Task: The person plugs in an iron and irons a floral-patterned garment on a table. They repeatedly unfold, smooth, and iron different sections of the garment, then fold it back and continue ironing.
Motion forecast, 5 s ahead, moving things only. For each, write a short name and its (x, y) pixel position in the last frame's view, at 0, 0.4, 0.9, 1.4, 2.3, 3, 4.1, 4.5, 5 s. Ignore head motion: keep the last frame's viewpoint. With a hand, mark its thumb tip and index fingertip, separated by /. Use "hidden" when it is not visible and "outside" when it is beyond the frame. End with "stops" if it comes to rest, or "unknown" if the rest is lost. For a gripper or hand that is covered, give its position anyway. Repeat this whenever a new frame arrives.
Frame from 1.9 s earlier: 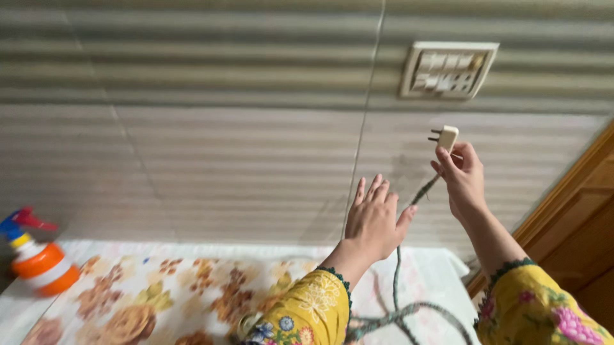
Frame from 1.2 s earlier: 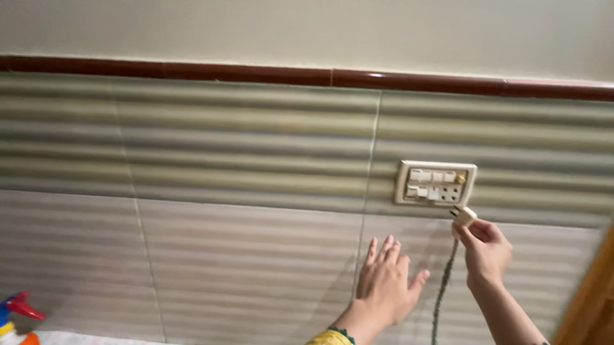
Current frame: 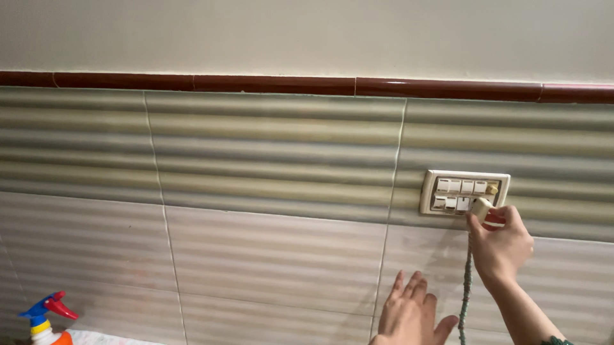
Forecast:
cream iron plug with green braided cord: (480, 209) (478, 205) (477, 206) (483, 208) (462, 218) (462, 218) hidden hidden hidden
left hand: (454, 321)/(426, 299) (469, 327)/(439, 303) (466, 333)/(436, 305) (454, 337)/(422, 312) (448, 341)/(417, 317) outside outside outside outside
right hand: (470, 214)/(490, 215) (477, 205)/(487, 208) (474, 207)/(487, 211) (478, 209)/(494, 219) (440, 246)/(457, 219) outside outside outside outside

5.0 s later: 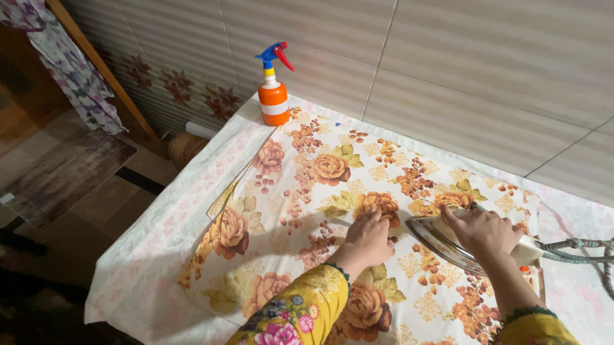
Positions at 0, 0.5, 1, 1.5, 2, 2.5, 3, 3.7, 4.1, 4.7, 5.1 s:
left hand: (389, 243)/(381, 226) (390, 246)/(383, 225) (413, 265)/(413, 237) (454, 299)/(456, 269) outside/(514, 317) outside outside outside outside outside outside
right hand: (441, 211)/(467, 229) (461, 203)/(471, 212) (458, 255)/(492, 231) (460, 303)/(499, 284) outside/(564, 342) outside outside outside outside outside outside

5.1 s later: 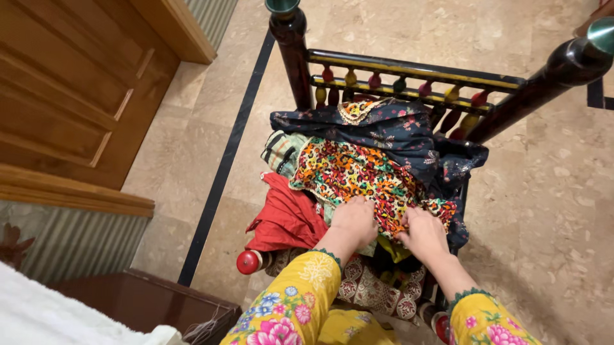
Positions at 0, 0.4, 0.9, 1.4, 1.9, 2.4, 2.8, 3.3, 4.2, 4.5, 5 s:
multicolored floral-patterned garment: (365, 182) (404, 176) (437, 178) (468, 174) (537, 145) (511, 146) (523, 120) (558, 90) (501, 41) (483, 46) (376, 130)
left hand: (374, 223)/(368, 209) (406, 221)/(400, 206) (434, 219)/(429, 205) (457, 216)/(455, 199) (525, 137)/(531, 129) (493, 74)/(498, 62) (526, 81)/(567, 32) (591, 94)/outside (486, 67)/outside (483, 84)/(467, 14) (334, 112)/(325, 88)
right hand: (399, 237)/(404, 228) (434, 238)/(433, 228) (449, 249)/(444, 229) (513, 212)/(524, 201) (580, 125)/(572, 128) (578, 169)/(569, 159) (595, 128)/(584, 119) (549, 121)/(564, 97) (547, 35)/outside (507, 52)/(506, 1) (404, 113)/(407, 72)

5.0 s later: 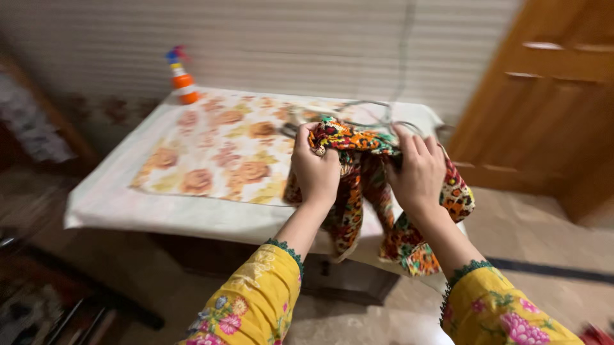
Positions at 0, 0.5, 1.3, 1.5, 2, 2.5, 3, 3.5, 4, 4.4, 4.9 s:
multicolored floral-patterned garment: (369, 177) (305, 230) (220, 247) (226, 269) (197, 262) (130, 277) (43, 313) outside outside outside outside
left hand: (325, 150)/(321, 128) (255, 183)/(249, 174) (191, 188)/(181, 183) (187, 212)/(166, 203) (176, 303)/(197, 272) (117, 295)/(118, 290) outside outside/(1, 323) outside outside (1, 311)/(3, 300)
right hand: (387, 163)/(392, 129) (347, 176)/(337, 167) (221, 169)/(235, 131) (212, 205)/(216, 162) (267, 275)/(274, 253) (187, 253)/(206, 252) (176, 263)/(181, 257) (83, 316)/(82, 316) (120, 321)/(123, 311) (120, 321)/(122, 312) (112, 326)/(116, 316)

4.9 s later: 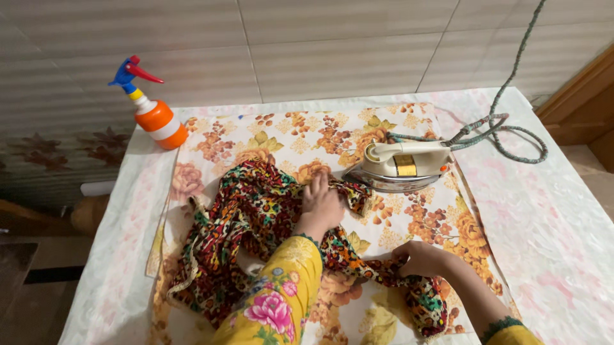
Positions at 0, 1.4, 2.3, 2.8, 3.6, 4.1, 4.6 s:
multicolored floral-patterned garment: (273, 225) (270, 229) (277, 228) (265, 225) (282, 230) (282, 229) (290, 226)
left hand: (335, 212)/(329, 201) (317, 215)/(304, 211) (276, 197)/(272, 207) (262, 188)/(247, 191) (328, 257)/(315, 246) (303, 212)/(304, 193) (294, 208)/(295, 191)
right hand: (402, 275)/(394, 265) (400, 270)/(397, 254) (417, 236)/(428, 217) (403, 246)/(394, 247) (446, 243)/(461, 224) (453, 240)/(475, 234) (437, 245)/(446, 220)

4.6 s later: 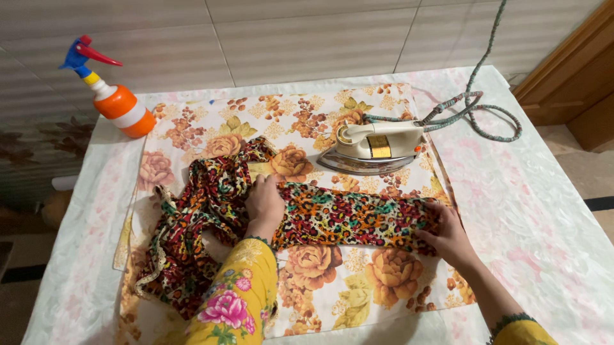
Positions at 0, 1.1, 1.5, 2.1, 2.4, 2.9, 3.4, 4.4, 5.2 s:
multicolored floral-patterned garment: (269, 216) (258, 215) (256, 216) (260, 217) (263, 217) (260, 223) (247, 221) (238, 227) (243, 226)
left hand: (272, 197)/(273, 180) (291, 247)/(287, 232) (277, 243)/(284, 238) (305, 214)/(292, 210) (301, 205)/(287, 210) (282, 192)/(276, 183) (239, 193)/(230, 186) (261, 248)/(255, 250) (243, 216)/(252, 189)
right hand: (416, 230)/(425, 204) (423, 224)/(427, 203) (431, 228)/(438, 199) (413, 219)/(414, 191) (428, 202)/(423, 190) (421, 206)/(424, 199) (411, 198)/(419, 196) (390, 221)/(384, 186) (398, 229)/(395, 190)

